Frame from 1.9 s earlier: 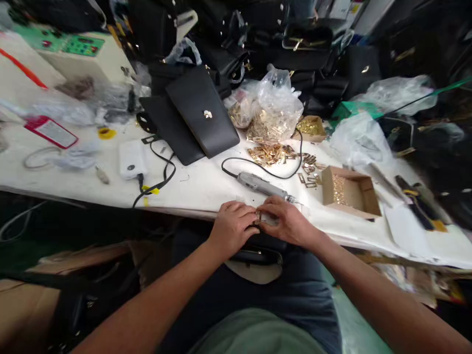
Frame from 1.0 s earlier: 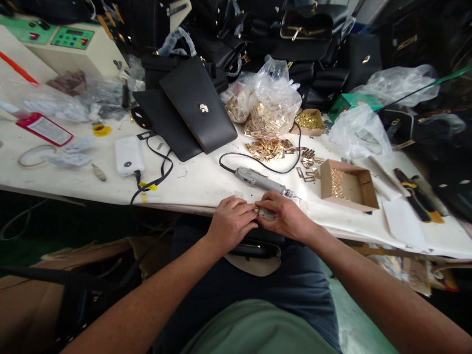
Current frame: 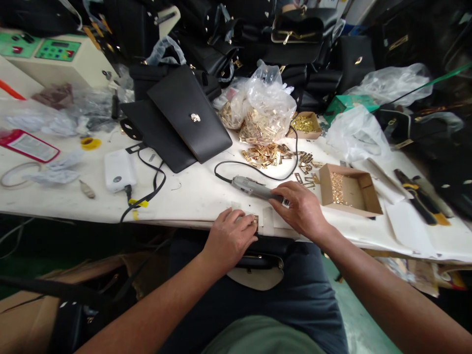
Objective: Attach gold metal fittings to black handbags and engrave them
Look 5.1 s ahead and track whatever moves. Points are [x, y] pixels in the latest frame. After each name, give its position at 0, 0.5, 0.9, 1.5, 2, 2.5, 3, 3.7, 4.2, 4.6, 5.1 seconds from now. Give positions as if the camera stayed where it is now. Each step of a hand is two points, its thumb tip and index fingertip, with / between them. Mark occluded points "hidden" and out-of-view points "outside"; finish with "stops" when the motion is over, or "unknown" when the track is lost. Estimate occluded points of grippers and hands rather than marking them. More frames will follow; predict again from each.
grey corded electric screwdriver: [257, 190] [257, 190] [257, 190] [257, 190] [257, 190] [274, 162] [349, 133] [319, 135] [320, 164] [297, 186] [295, 187]
black handbag with beige lining: [256, 262] [259, 251] [260, 252] [260, 254] [258, 263] stops
right hand: [273, 199]/[271, 194] [259, 225]/[255, 217] [258, 227]/[255, 217] [259, 227]/[254, 216] [263, 220]/[259, 208] [285, 176]/[283, 170] [328, 129]/[330, 139] [299, 133]/[301, 146] [306, 153]/[307, 166] [284, 176]/[286, 189] [279, 176]/[282, 189]

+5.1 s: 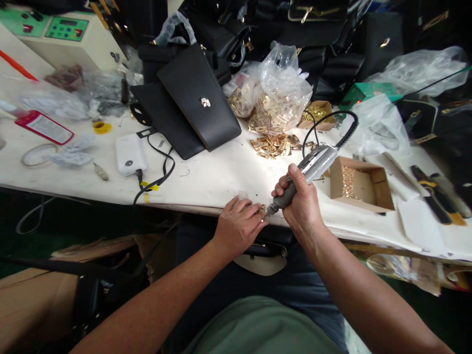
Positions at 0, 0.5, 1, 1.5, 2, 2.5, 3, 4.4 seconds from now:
grey corded electric screwdriver: [305, 176] [306, 177] [309, 177] [314, 176] [305, 170] [296, 173] [291, 171] [318, 187]
right hand: [290, 165]/[291, 179] [292, 167]/[292, 182] [291, 170]/[290, 188] [296, 169]/[295, 186] [277, 171]/[278, 187] [260, 179]/[266, 193] [259, 181]/[266, 195] [299, 188]/[291, 199]

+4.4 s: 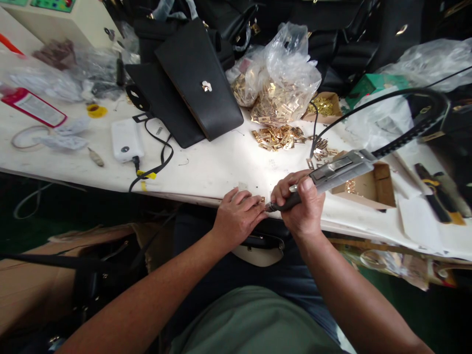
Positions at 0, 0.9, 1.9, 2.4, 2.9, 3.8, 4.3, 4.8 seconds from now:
grey corded electric screwdriver: [324, 178] [325, 177] [323, 177] [304, 180] [298, 167] [291, 151] [289, 183] [289, 183]
black handbag with beige lining: [260, 241] [260, 240] [261, 240] [258, 241] [258, 245] [260, 250] [264, 252] [282, 281]
gold rectangular clasp fitting: [263, 203] [263, 202] [262, 203] [259, 206] [259, 205] [260, 204] [263, 213] [285, 285]
left hand: [265, 215]/[267, 205] [266, 215]/[266, 206] [267, 215]/[264, 189] [267, 215]/[263, 190] [264, 213]/[261, 200] [264, 214]/[262, 194] [266, 215]/[257, 219] [283, 275]/[282, 286]
right hand: [304, 179]/[294, 190] [306, 177]/[296, 191] [295, 180]/[288, 192] [265, 189]/[270, 195] unknown

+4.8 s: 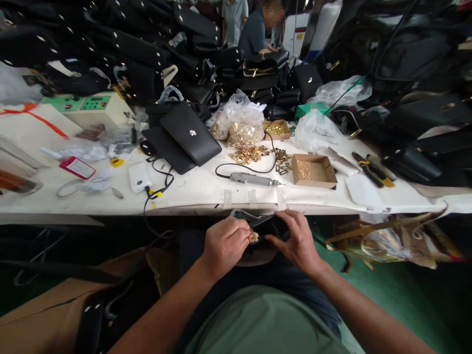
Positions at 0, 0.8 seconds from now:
black handbag with beige lining: [256, 242] [305, 249]
gold rectangular clasp fitting: [253, 237] [303, 243]
left hand: [251, 232]/[250, 237] [286, 236]/[297, 238]
right hand: [270, 232]/[276, 210] [332, 229]/[325, 221]

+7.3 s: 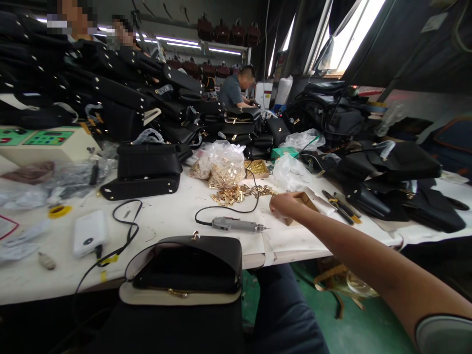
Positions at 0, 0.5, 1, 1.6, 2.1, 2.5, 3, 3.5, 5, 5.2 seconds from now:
black handbag with flap: hidden hidden [190, 326] outside outside outside outside outside [224, 267] [224, 271]
right hand: [275, 212]/[272, 210] [267, 213]/[262, 209] outside/[227, 348] [250, 309]/[242, 304] outside outside/[197, 353] [219, 297]/[216, 269] outside [237, 196]/[238, 194] [236, 195]/[237, 195]

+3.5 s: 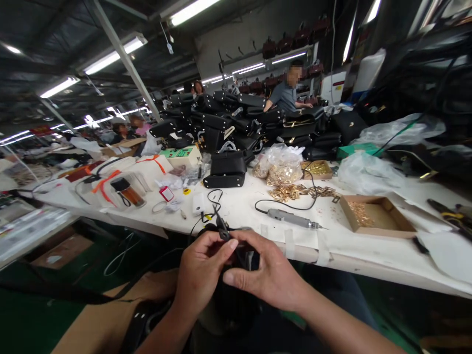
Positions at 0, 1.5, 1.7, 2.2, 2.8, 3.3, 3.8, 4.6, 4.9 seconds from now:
black handbag with flap: [237, 265] [274, 241] [274, 242] [268, 258] [268, 273] [272, 278] [269, 278] [270, 282] [271, 283]
gold rectangular clasp fitting: hidden [292, 189] [290, 187] [274, 221] [276, 250] [279, 265] [279, 271] [284, 263] [280, 271]
left hand: [235, 241]/[231, 244] [269, 224]/[269, 226] [269, 226]/[268, 228] [271, 247]/[271, 245] [270, 259]/[272, 258] [273, 267]/[277, 267] [273, 270]/[276, 273] stops
right hand: [225, 275]/[226, 245] [291, 191]/[292, 189] [291, 190]/[292, 189] [284, 231]/[277, 228] [289, 263]/[277, 256] [290, 277]/[280, 271] [290, 284]/[281, 281] [290, 275]/[287, 269] [287, 285]/[282, 278]

